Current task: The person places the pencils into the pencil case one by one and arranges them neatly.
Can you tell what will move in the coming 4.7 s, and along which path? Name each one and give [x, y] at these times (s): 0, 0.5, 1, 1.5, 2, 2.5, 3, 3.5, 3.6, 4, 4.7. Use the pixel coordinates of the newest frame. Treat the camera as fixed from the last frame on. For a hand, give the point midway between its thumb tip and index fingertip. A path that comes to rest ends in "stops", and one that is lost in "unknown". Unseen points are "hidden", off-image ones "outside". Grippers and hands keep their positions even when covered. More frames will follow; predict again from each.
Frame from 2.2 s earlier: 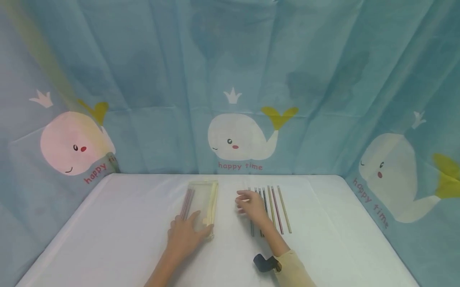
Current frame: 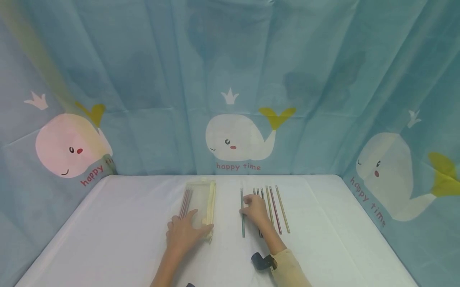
teal pencil: [243, 213] [243, 213] [244, 211] [243, 209] [240, 210] [232, 213] [224, 213] [219, 211] [218, 211] [216, 210] [210, 211]
right hand: [237, 206] [239, 204] [241, 202] [240, 200] [236, 201] [227, 205] [218, 204] [213, 203] [213, 203] [209, 202] [205, 202]

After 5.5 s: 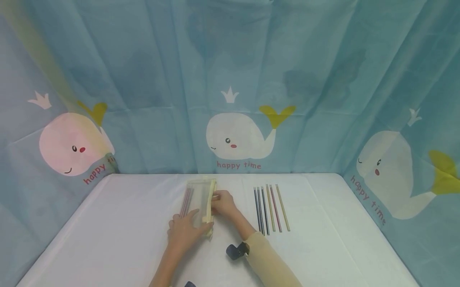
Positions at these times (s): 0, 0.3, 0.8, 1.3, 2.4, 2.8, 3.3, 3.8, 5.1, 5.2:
teal pencil: [201, 207] [189, 208] [189, 208] [189, 208] hidden hidden hidden hidden hidden hidden
right hand: [203, 202] [208, 201] [220, 201] [230, 198] [247, 194] [249, 195] [246, 199] [243, 204] stops

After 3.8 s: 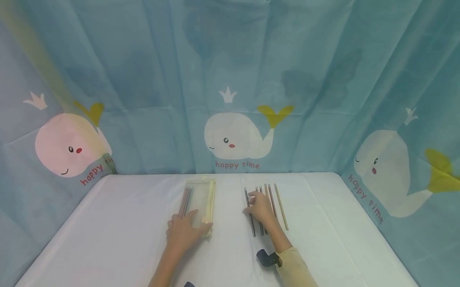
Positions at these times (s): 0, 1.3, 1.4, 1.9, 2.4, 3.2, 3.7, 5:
dark blue pencil: [249, 212] [249, 211] [249, 211] [247, 210] [241, 211] [233, 213] [226, 213] [211, 213]
right hand: [242, 203] [243, 203] [243, 202] [241, 202] [235, 203] [227, 206] [219, 205] [204, 204]

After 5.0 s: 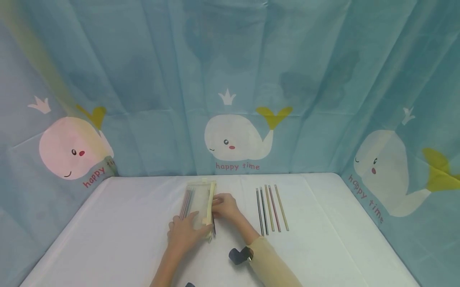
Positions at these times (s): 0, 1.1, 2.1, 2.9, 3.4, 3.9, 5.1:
dark blue pencil: [212, 214] [201, 210] [190, 209] hidden hidden hidden hidden
right hand: [205, 205] [202, 204] [221, 201] [242, 196] [248, 197] [253, 196] [247, 204]

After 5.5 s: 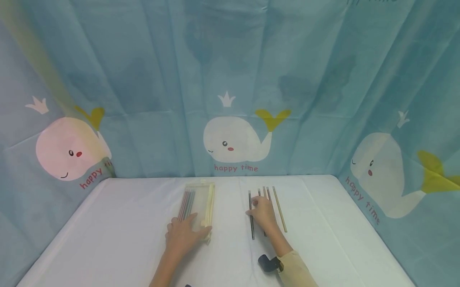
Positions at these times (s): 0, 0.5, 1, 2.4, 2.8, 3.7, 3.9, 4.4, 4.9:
dark green pencil: [252, 215] [252, 215] [251, 215] [240, 214] [232, 215] [219, 215] [216, 215] [210, 214] [200, 212]
right hand: [244, 207] [246, 206] [246, 206] [233, 206] [226, 208] [211, 207] [209, 206] [206, 203] [202, 204]

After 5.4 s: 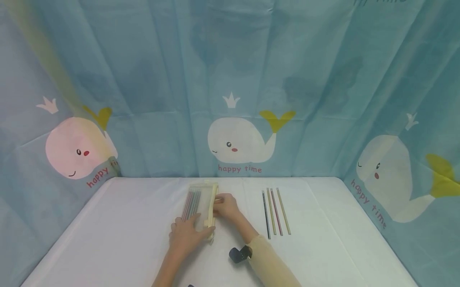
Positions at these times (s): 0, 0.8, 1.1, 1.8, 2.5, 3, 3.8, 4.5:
black pencil: [266, 214] [266, 214] [266, 214] [266, 214] [266, 216] [261, 219] [259, 218] [255, 216]
right hand: [207, 205] [229, 203] [238, 202] [251, 198] [256, 199] [254, 207] stops

